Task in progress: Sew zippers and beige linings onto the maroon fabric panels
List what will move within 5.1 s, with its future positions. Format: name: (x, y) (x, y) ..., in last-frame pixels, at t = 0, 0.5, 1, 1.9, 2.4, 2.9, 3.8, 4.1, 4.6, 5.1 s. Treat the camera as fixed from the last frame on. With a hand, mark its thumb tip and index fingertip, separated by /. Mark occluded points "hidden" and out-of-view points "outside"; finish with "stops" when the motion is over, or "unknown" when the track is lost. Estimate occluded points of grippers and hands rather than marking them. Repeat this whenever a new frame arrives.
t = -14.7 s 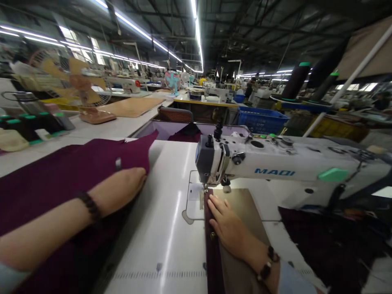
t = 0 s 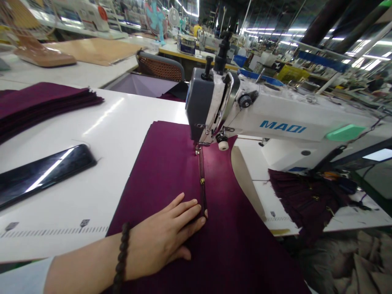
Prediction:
maroon fabric panel: (193, 200) (193, 195) (192, 192) (192, 187) (192, 180) (192, 173) (183, 166) stops
beige lining with zipper: (245, 176) (245, 176) (243, 174) (242, 171) (240, 167) (240, 165) (237, 161) stops
left hand: (191, 252)/(207, 221) (190, 252)/(206, 222) (191, 252)/(207, 221) (192, 246)/(208, 216) (195, 225)/(206, 203) (191, 215)/(204, 196) (189, 180)/(201, 170) (189, 178)/(200, 167) (186, 179)/(199, 168) (193, 190)/(201, 169)

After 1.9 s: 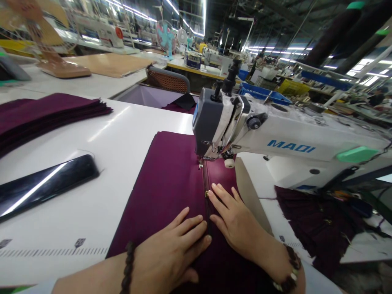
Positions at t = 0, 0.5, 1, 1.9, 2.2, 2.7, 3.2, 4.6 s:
maroon fabric panel: (196, 204) (196, 196) (196, 188) (187, 180) (186, 178) stops
beige lining with zipper: (248, 188) (246, 183) (246, 182) (242, 175) stops
left hand: (195, 275)/(212, 239) (198, 250)/(211, 223) (194, 236)/(208, 214) (193, 196)/(205, 185) (192, 194)/(204, 182) (190, 194)/(203, 183) (196, 207)/(205, 184) (196, 202)/(203, 184)
right hand: (217, 213)/(207, 193) (214, 198)/(206, 182) (212, 191)/(205, 176) (209, 169)/(206, 172) (216, 172)/(209, 175) (209, 169)/(207, 170) (208, 174)/(206, 171) (209, 171)/(205, 171)

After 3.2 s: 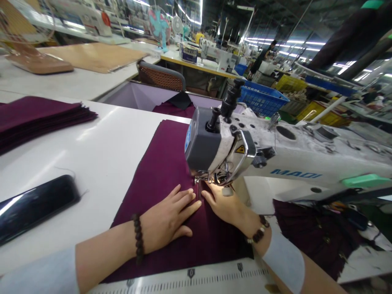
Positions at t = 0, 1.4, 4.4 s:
maroon fabric panel: (179, 198) (179, 196) (232, 198)
beige lining with zipper: (243, 193) (241, 192) (237, 241)
left hand: (191, 231)/(201, 204) (191, 226)/(199, 203) (185, 206)/(195, 193)

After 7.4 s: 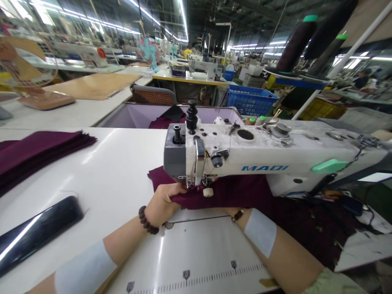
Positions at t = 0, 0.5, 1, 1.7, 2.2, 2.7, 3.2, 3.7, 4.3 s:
maroon fabric panel: (230, 193) (232, 200) (227, 198) (218, 202) (220, 203) (215, 203) (219, 206) (218, 205) (216, 202)
left hand: (186, 193)/(190, 200) (192, 196)/(187, 201) (193, 230)/(189, 204) (192, 224)/(188, 197) (191, 228)/(188, 195) (193, 225)/(191, 195) stops

